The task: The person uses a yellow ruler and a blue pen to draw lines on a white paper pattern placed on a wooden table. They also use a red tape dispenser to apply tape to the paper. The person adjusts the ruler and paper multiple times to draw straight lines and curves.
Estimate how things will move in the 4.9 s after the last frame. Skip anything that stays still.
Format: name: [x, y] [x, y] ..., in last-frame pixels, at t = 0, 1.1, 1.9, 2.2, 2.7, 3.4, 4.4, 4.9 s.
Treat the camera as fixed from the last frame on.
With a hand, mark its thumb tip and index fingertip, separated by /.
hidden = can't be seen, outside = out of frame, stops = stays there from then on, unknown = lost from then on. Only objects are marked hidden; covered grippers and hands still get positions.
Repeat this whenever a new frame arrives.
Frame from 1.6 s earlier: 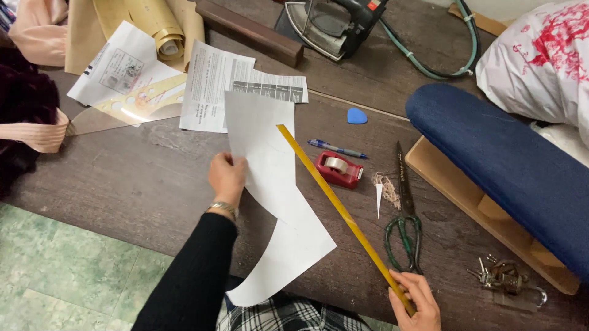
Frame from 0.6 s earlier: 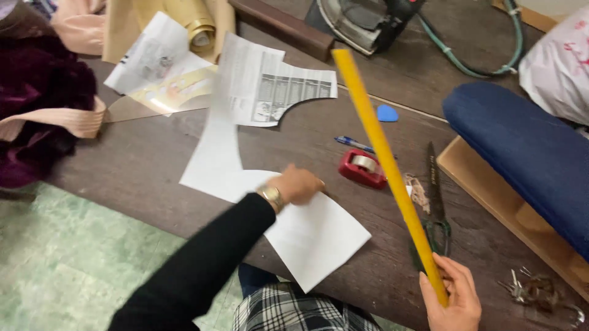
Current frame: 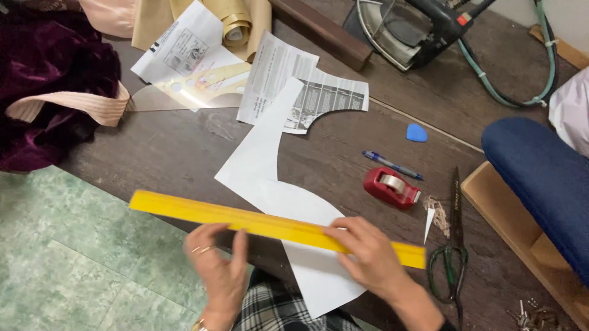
white paper pattern: [281, 200] [281, 200] [281, 200] [273, 193] [282, 217] [280, 206] [274, 199] [274, 199]
yellow ruler: [276, 227] [143, 212] [228, 194] [171, 121] [179, 172] [198, 190] [212, 214] [213, 209]
blue pen: [393, 165] [386, 157] [298, 246] [295, 247] [338, 276] [321, 264] [340, 246] [342, 245]
left hand: [242, 231]/[227, 226] [128, 191]/[128, 208] [217, 185]/[216, 186] [154, 84]/[166, 79] [208, 190]/[216, 169] [221, 217]/[244, 198] [202, 225]/[205, 200] [191, 211]/[193, 196]
right hand: [340, 250]/[325, 230] [395, 169]/[393, 159] [280, 252]/[285, 241] [265, 254]/[282, 241] [318, 290]/[323, 271] [289, 272]/[311, 256] [312, 253]/[327, 239] [316, 252]/[329, 239]

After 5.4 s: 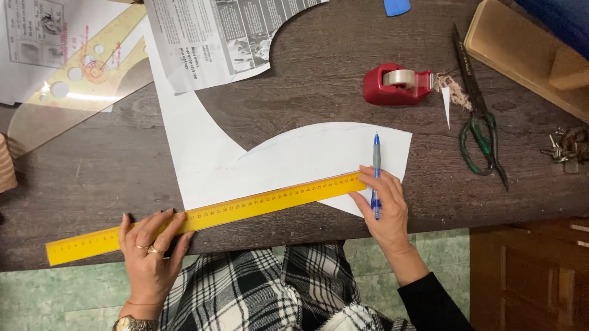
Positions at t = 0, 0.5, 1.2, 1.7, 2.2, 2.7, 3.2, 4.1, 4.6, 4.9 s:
blue pen: [376, 175] [376, 175] [379, 175] [377, 176] [377, 176] [376, 176] [377, 175] [376, 175] [359, 172] [318, 176]
left hand: [188, 231]/[181, 216] [187, 230]/[180, 216] [188, 230]/[182, 216] [189, 230]/[181, 216] [189, 231]/[183, 218] [189, 230]/[183, 216] [189, 230]/[182, 217] [302, 232]/[316, 203] [330, 226]/[331, 202] [326, 228]/[325, 218]
right hand: [352, 193]/[360, 177] [352, 193]/[360, 176] [352, 194]/[362, 176] [351, 194]/[360, 177] [352, 194]/[360, 177] [352, 194]/[360, 177] [352, 194]/[359, 177] [351, 193]/[359, 176] [347, 174]/[336, 166] [306, 178]/[302, 179]

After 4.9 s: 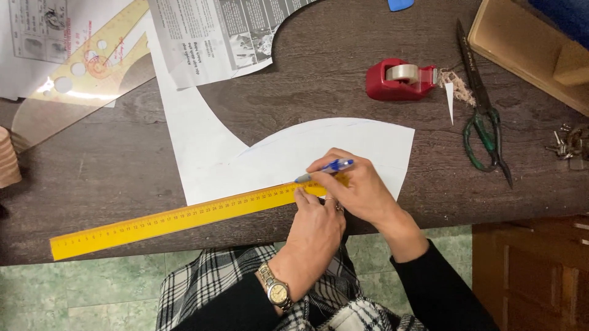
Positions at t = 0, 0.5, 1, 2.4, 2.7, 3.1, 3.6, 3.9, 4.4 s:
yellow ruler: [211, 211] [210, 213] [209, 214] [209, 213] [212, 211] [212, 213] [214, 216] [220, 218] [80, 262]
blue pen: [325, 171] [348, 167] [387, 159] [316, 173] [384, 150] [433, 138] [325, 179] [319, 173] [295, 202]
left hand: [331, 224]/[331, 214] [338, 224]/[336, 209] [336, 220]/[335, 209] [327, 222]/[333, 204] [337, 215]/[336, 205] [284, 212]/[280, 188] [280, 207]/[275, 188] [285, 203]/[278, 196] [125, 244]/[100, 260]
right hand: [313, 174]/[309, 175] [334, 172]/[330, 175] [375, 161]/[366, 165] [303, 178]/[302, 179] [372, 146]/[371, 152] [418, 146]/[405, 139] [334, 205]/[321, 195] [328, 195]/[316, 191] [296, 236]/[294, 222]

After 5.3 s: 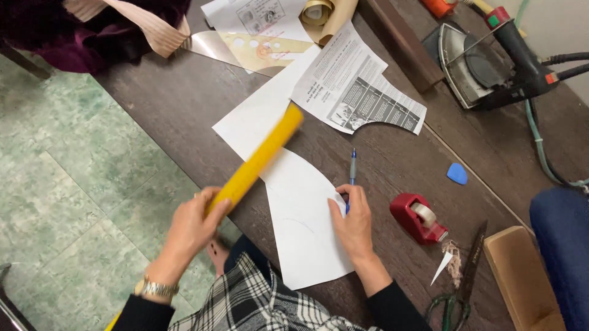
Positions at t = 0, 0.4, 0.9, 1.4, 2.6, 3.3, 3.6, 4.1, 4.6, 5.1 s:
yellow ruler: [212, 210] [230, 252] [229, 252] [235, 254] [239, 255] [168, 212] [139, 197] [140, 191] [137, 190] [134, 191]
blue pen: [352, 180] [366, 168] [356, 172] [347, 171] [354, 171] [339, 138] [295, 106] [289, 95] [284, 97] [284, 96]
left hand: [231, 203]/[227, 196] [238, 247]/[244, 222] [235, 249]/[243, 225] [242, 253]/[247, 229] [251, 249]/[255, 224] [192, 198]/[193, 174] [171, 168]/[178, 147] stops
right hand: [330, 202]/[339, 192] [339, 190]/[352, 168] [344, 177]/[343, 170] [340, 178]/[334, 173] [346, 174]/[339, 167] [338, 136]/[330, 127] [282, 104]/[283, 97] [272, 93]/[275, 90] [269, 96]/[269, 93] [269, 95]/[269, 92]

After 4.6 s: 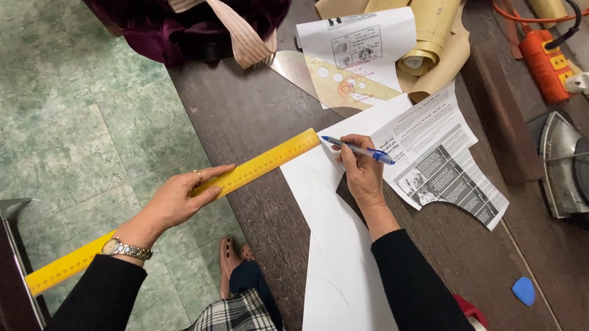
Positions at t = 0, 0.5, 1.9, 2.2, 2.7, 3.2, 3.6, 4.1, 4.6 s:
yellow ruler: [175, 210] [171, 210] [170, 215] [189, 235] [194, 245] [191, 247] [191, 245] [188, 244] [198, 236]
blue pen: [358, 150] [358, 148] [373, 149] [375, 150] [384, 180] [384, 182] [383, 182] [382, 183] [379, 184]
left hand: [217, 189]/[229, 169] [217, 189]/[231, 169] [217, 194]/[232, 172] [231, 216]/[246, 195] [234, 228]/[248, 204] [232, 228]/[246, 206] [231, 226]/[246, 204] [230, 228]/[246, 206] [235, 225]/[249, 203]
right hand: [342, 143]/[342, 139] [342, 142]/[342, 138] [358, 143]/[353, 144] [359, 144]/[355, 137] [366, 173]/[362, 168] [365, 174]/[361, 172] [363, 175]/[359, 172] [361, 177]/[356, 175] [360, 180]/[356, 176]

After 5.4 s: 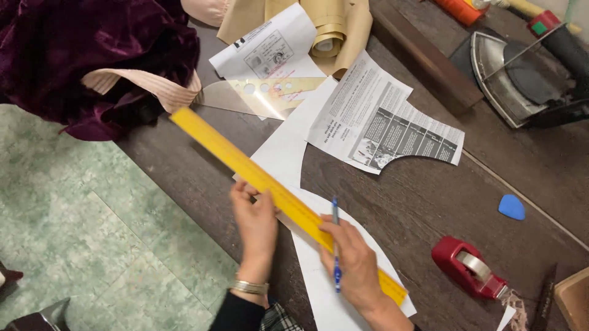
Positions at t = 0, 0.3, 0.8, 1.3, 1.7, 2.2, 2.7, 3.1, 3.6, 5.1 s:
yellow ruler: [287, 204] [318, 205] [316, 202] [317, 198] [316, 198] [315, 197] [315, 197] [316, 198] [316, 198] [308, 192]
blue pen: [336, 244] [355, 240] [356, 242] [362, 237] [362, 236] [361, 237] [361, 236] [361, 237] [362, 237] [289, 138]
left hand: [266, 193]/[250, 181] [279, 175]/[256, 147] [278, 175]/[261, 146] [278, 175]/[262, 146] [278, 174]/[261, 145] [278, 173]/[262, 145] [278, 174]/[262, 146] [278, 174]/[262, 146] [278, 174]/[261, 145] [293, 183]/[262, 149]
right hand: [318, 247]/[320, 226] [342, 240]/[344, 223] [339, 240]/[343, 222] [344, 234]/[347, 219] [342, 235]/[347, 220] [341, 235]/[348, 220] [342, 234]/[346, 220] [343, 234]/[346, 222] [342, 234]/[348, 221] [273, 141]/[271, 138]

